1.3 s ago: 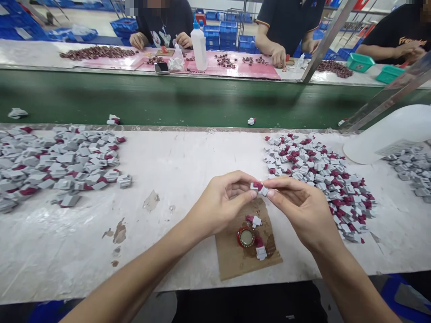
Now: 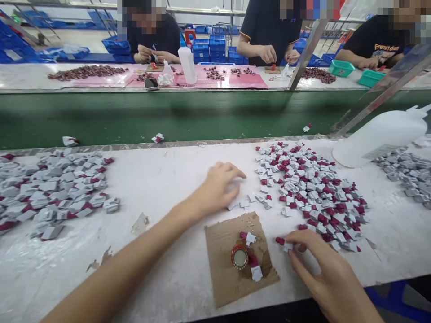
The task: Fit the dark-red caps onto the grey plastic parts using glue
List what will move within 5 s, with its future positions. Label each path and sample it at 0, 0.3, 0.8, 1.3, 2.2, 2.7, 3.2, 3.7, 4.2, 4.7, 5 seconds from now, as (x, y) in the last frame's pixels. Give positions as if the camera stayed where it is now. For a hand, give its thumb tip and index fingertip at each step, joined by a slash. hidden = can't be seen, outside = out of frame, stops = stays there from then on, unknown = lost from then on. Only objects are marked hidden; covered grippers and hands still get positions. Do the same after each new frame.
grey plastic part with dark-red cap: (284, 244) (283, 250) (253, 287) (266, 275) (292, 221) (275, 192) (202, 127) (167, 142) stops
grey plastic part with dark-red cap: (306, 128) (306, 128) (306, 128) (306, 128) (306, 128) (306, 128) (243, 127) (283, 216) (291, 242) (289, 238) (293, 242)
small grey plastic piece: hidden hidden hidden (248, 192) (268, 200) (259, 185) hidden hidden hidden hidden hidden
left hand: (234, 181)/(242, 178) (252, 194)/(256, 197) (256, 199)/(257, 200) (248, 194)/(254, 195) (273, 203)/(272, 199) (262, 189)/(263, 184) (200, 134)/(201, 132) (206, 154)/(207, 145) (235, 209)/(240, 201) (253, 177)/(256, 170) (257, 172)/(258, 170)
right hand: (292, 247)/(284, 243) (287, 249)/(281, 251) (263, 270)/(250, 275) (273, 249)/(266, 246) (282, 203)/(280, 197) (266, 190)/(266, 186) (236, 129)/(239, 126) (288, 222)/(278, 214) (288, 247)/(291, 254) (288, 237)/(289, 238) (289, 241)/(285, 235)

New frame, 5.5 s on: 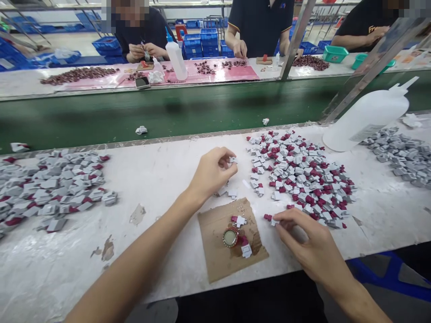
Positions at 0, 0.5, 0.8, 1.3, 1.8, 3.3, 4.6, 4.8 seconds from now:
grey plastic part with dark-red cap: (271, 219) (224, 245) (215, 249) (247, 197) (242, 197) (156, 123) stops
grey plastic part with dark-red cap: (265, 121) (265, 121) (265, 121) (265, 121) (265, 121) (266, 184) (275, 223) (276, 224)
small grey plastic piece: (233, 161) (224, 180) (228, 184) (247, 188) (248, 189) hidden hidden hidden
left hand: (232, 165)/(235, 161) (229, 186)/(229, 180) (232, 190)/(233, 183) (253, 195)/(252, 186) (255, 196)/(254, 189) (199, 145)/(201, 138) (255, 160)/(253, 164) (253, 160)/(252, 163)
right hand: (279, 223)/(273, 223) (248, 244)/(234, 247) (247, 243)/(234, 248) (270, 190)/(269, 186) (263, 192)/(263, 188) (266, 189)/(263, 180) (279, 227)/(274, 225) (281, 226)/(274, 226)

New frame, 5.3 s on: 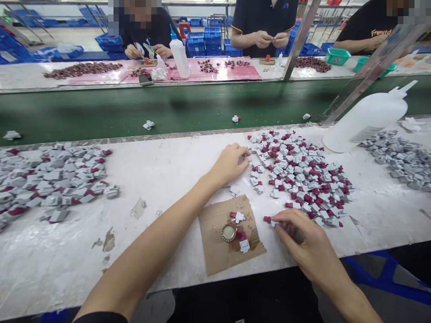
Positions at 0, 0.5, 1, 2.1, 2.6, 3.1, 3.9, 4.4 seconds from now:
grey plastic part with dark-red cap: (271, 221) (243, 240) (218, 239) (234, 197) (196, 183) (140, 123) (126, 103) (126, 103)
grey plastic part with dark-red cap: (306, 117) (306, 117) (306, 117) (306, 117) (306, 117) (247, 124) (255, 126) (264, 127)
small grey plastic piece: hidden (237, 158) (211, 175) (249, 190) (232, 184) hidden hidden hidden
left hand: (245, 161)/(251, 159) (237, 161)/(239, 157) (206, 179)/(214, 176) (253, 197)/(255, 188) (237, 189)/(238, 186) (155, 126)/(150, 126) (201, 129)/(204, 131) (271, 136)/(267, 138)
right hand: (277, 223)/(270, 224) (259, 237)/(252, 237) (244, 238)/(234, 241) (262, 195)/(262, 187) (238, 188)/(236, 182) (241, 122)/(244, 118) (287, 107)/(293, 105) (267, 128)/(265, 135)

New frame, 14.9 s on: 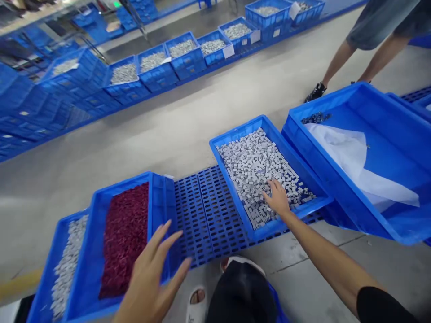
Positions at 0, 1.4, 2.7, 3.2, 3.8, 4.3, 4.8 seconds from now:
handful of small grey plastic pieces: hidden (245, 170) (264, 170) hidden hidden hidden hidden
right hand: (262, 188)/(266, 180) (246, 167)/(248, 164) unknown

